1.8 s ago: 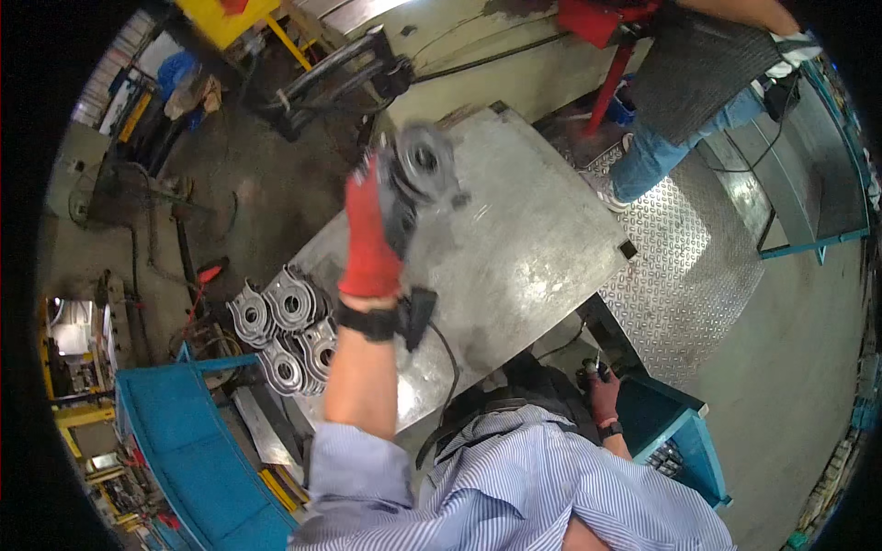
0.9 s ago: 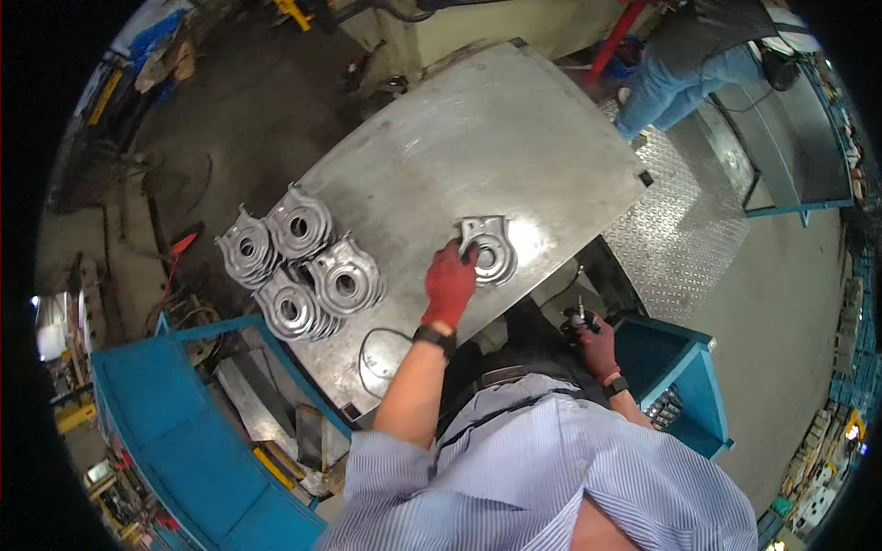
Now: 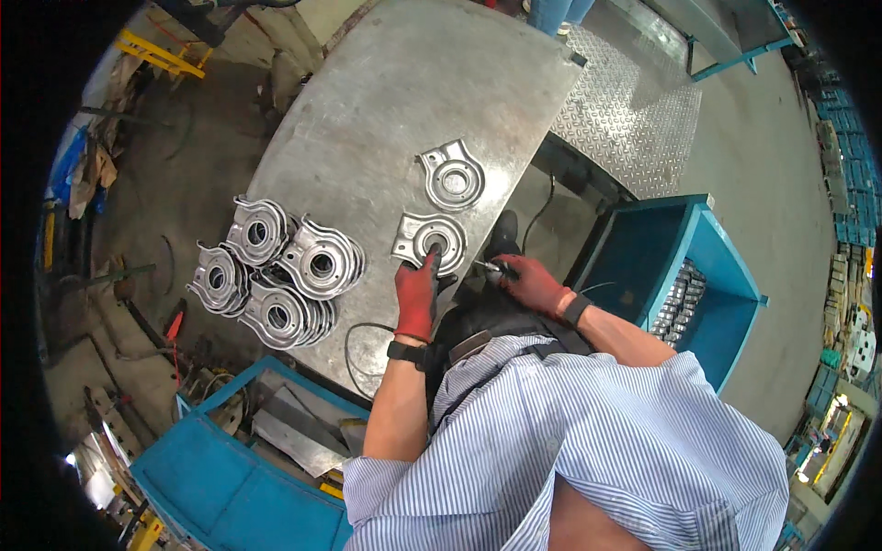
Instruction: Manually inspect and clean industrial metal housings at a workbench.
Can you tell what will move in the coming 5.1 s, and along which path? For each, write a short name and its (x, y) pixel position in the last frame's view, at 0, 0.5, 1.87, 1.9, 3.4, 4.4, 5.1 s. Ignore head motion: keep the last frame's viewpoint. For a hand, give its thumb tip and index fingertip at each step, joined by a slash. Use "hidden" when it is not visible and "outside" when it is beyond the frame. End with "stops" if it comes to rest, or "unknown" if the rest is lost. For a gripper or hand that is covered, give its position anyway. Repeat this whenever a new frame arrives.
stamped metal housing: (433, 242) (438, 241) (435, 236) (434, 237) (273, 308) (266, 315) (266, 315)
stamped metal housing: (453, 178) (453, 178) (453, 178) (453, 178) (453, 178) (449, 178) (457, 219)
handheld pneumatic deburring tool: (499, 269) (488, 265) (488, 262) (487, 262) (514, 253) (546, 247) (513, 255)
left hand: (441, 249)/(442, 253) (440, 256)/(424, 258) (440, 251)/(418, 261) (440, 251)/(418, 261) (261, 326)/(251, 327) (449, 188)/(411, 180) (458, 227)/(444, 230)
right hand: (505, 284)/(499, 261) (496, 278)/(493, 260) (499, 278)/(492, 258) (499, 277)/(492, 259) (522, 266)/(516, 246) (546, 258)/(542, 245) (519, 268)/(514, 248)

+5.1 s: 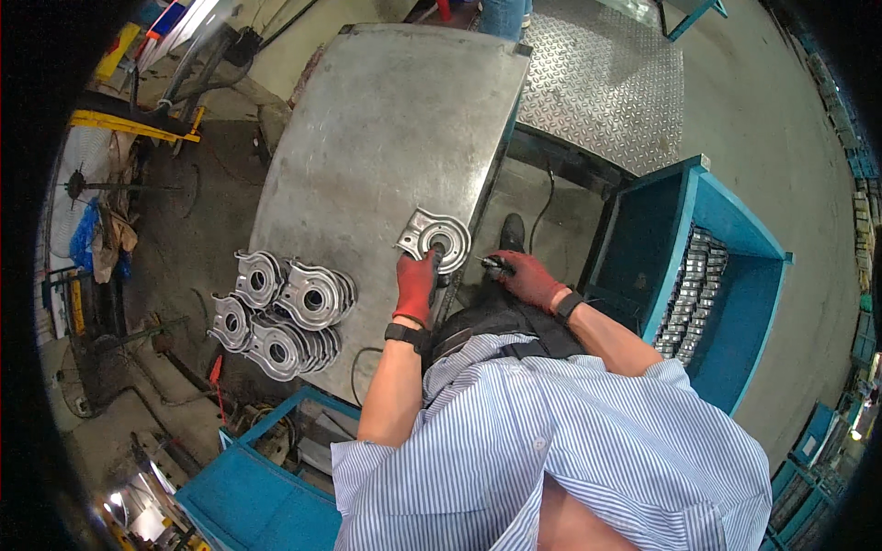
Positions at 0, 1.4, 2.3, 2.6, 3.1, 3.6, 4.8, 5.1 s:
stamped metal housing: (437, 240) (436, 243) (426, 237) (418, 238) (426, 240) (413, 250) (265, 355) (265, 355)
handheld pneumatic deburring tool: (496, 264) (481, 264) (500, 241) (480, 254) (472, 259) (484, 254) (499, 257) (490, 250)
left hand: (440, 247)/(430, 252) (437, 251)/(420, 257) (426, 244)/(431, 254) (417, 248)/(423, 251) (425, 247)/(431, 256) (407, 257)/(401, 259) (274, 358)/(256, 360) (237, 337)/(203, 331)
right hand: (503, 277)/(496, 257) (489, 274)/(482, 256) (502, 255)/(500, 230) (486, 267)/(479, 242) (482, 274)/(474, 250) (493, 264)/(482, 241) (507, 265)/(498, 246) (496, 261)/(493, 246)

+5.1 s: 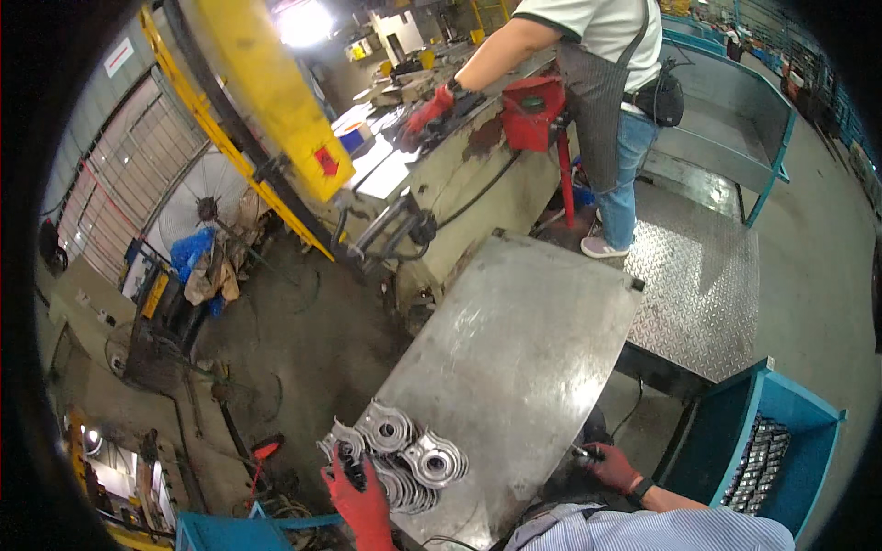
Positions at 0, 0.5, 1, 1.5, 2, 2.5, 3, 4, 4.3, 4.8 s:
stamped metal housing: hidden hidden hidden hidden hidden (468, 193) (521, 393) (521, 427) (519, 468) (531, 464)
stamped metal housing: hidden hidden hidden hidden hidden (484, 189) (522, 398) (544, 418) stops
handheld pneumatic deburring tool: (586, 455) (632, 396) (670, 377) (674, 379) (675, 383) (672, 389) (643, 429) (605, 467) (577, 483) (574, 478)
left hand: (374, 464)/(343, 445) (483, 256)/(457, 231) (464, 118)/(442, 116) (471, 135)/(453, 125) (457, 104)/(446, 81) (450, 180)/(447, 179) (512, 409)/(516, 400) (510, 434)/(509, 440) (509, 476)/(516, 483) (534, 467)/(528, 461)
right hand: (589, 464)/(588, 452) (636, 409)/(631, 399) (671, 386)/(670, 382) (674, 386)/(674, 384) (672, 391)/(672, 387) (672, 397)/(669, 394) (644, 438)/(641, 433) (606, 478)/(604, 465) (582, 493)/(577, 478) (578, 488)/(577, 473)

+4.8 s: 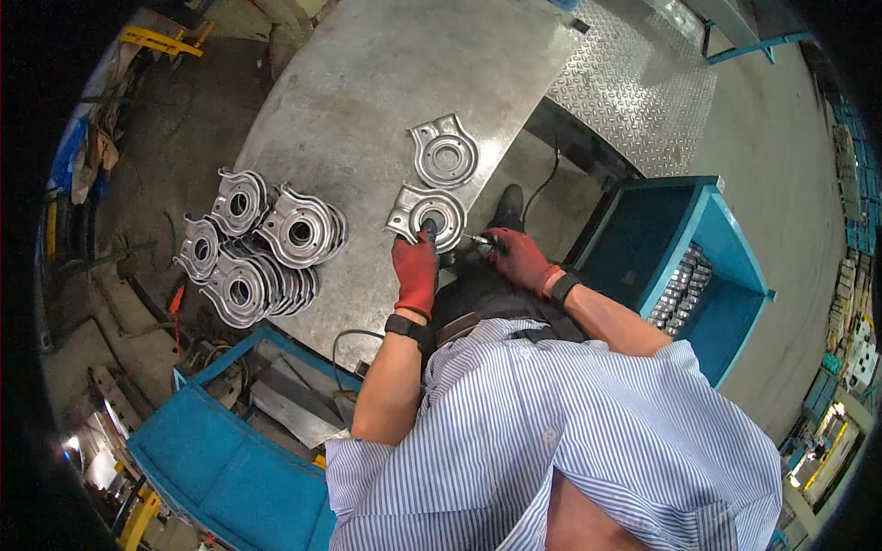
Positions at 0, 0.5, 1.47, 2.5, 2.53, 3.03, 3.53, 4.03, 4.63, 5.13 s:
stamped metal housing: (430, 220) (431, 220) (425, 217) (429, 219) (426, 219) (363, 181) (283, 134) stops
stamped metal housing: (445, 154) (445, 154) (445, 154) (445, 154) (445, 154) (445, 154) (445, 154) (448, 150) (458, 169) (458, 170)
handheld pneumatic deburring tool: (488, 242) (483, 241) (480, 238) (481, 240) (479, 238) (516, 224) (552, 210) (541, 205) (506, 209) (503, 208)
left hand: (435, 226)/(427, 218) (434, 227)/(425, 229) (427, 227)/(419, 232) (426, 225)/(420, 238) (427, 226)/(420, 238) (363, 191)/(350, 195) (348, 147)/(328, 153) (448, 167)/(403, 163) (453, 185)/(443, 185) (458, 182)/(446, 184)
right hand: (495, 257)/(491, 236) (491, 256)/(486, 235) (489, 254)/(484, 232) (487, 248)/(481, 227) (486, 248)/(481, 227) (523, 236)/(520, 217) (557, 219)/(554, 201) (545, 217)/(543, 198) (513, 222)/(512, 201) (509, 221)/(505, 200)

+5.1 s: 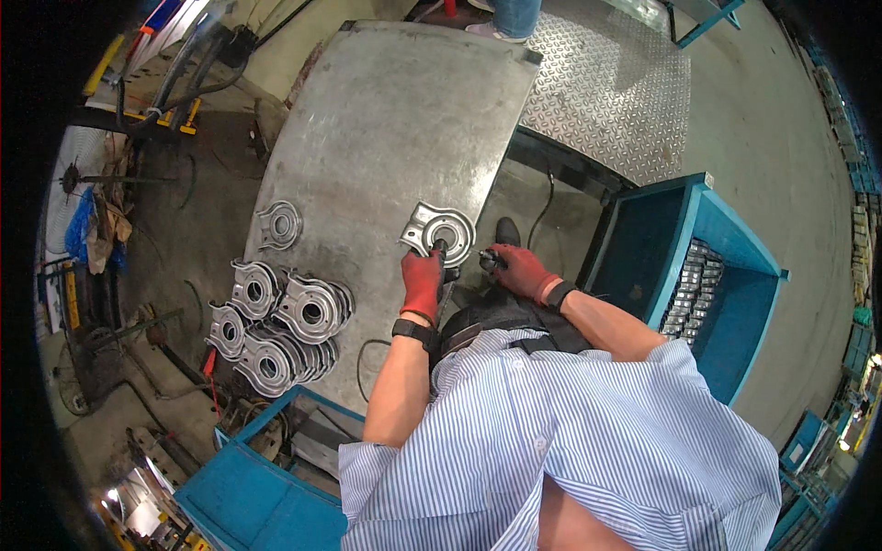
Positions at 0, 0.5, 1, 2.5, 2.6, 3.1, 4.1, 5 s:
stamped metal housing: (441, 236) (440, 234) (445, 231) (275, 221) (277, 223) (278, 232) (298, 214) (290, 223)
handheld pneumatic deburring tool: (492, 259) (489, 258) (501, 248) (544, 203) (546, 202) (544, 187) (549, 181) (557, 183)
left hand: (446, 243)/(437, 245) (442, 245)/(432, 250) (445, 241)/(434, 256) (296, 237)/(294, 242) (298, 238)/(294, 242) (313, 252)/(310, 252) (308, 235)/(309, 242) (265, 61)/(232, 64)
right hand: (499, 271)/(492, 252) (497, 270)/(491, 251) (506, 263)/(502, 242) (544, 211)/(541, 199) (548, 209)/(545, 196) (546, 190)/(541, 181) (551, 184)/(547, 176) (560, 189)/(555, 186)

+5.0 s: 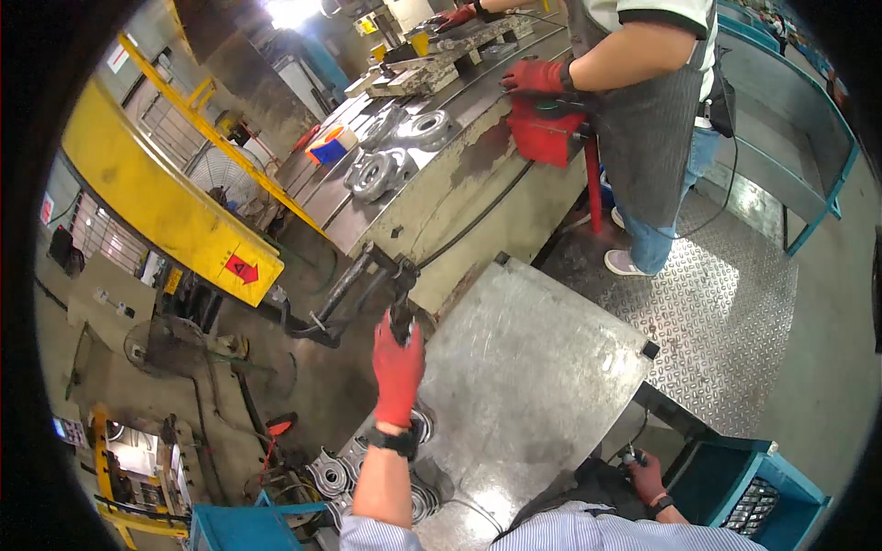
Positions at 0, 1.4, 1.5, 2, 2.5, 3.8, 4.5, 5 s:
stamped metal housing: hidden hidden hidden (470, 424) (514, 458) (499, 504) stops
stamped metal housing: hidden hidden hidden (475, 428) (520, 463) (535, 454) stops
handheld pneumatic deburring tool: (634, 456) (656, 466) (654, 462) (653, 458) (642, 479) (546, 531) (536, 525) (537, 523)
left hand: (424, 327)/(394, 307) (433, 170)/(416, 147) (400, 174)/(382, 153) (438, 424)/(451, 408) (509, 468)/(512, 461) (500, 510)/(500, 511) stops
right hand: (634, 462)/(632, 458) (654, 471)/(656, 464) (650, 470)/(653, 462) (651, 465)/(649, 459) (641, 484)/(639, 478) (545, 539)/(547, 524) (541, 534)/(540, 519) (538, 534)/(538, 518)

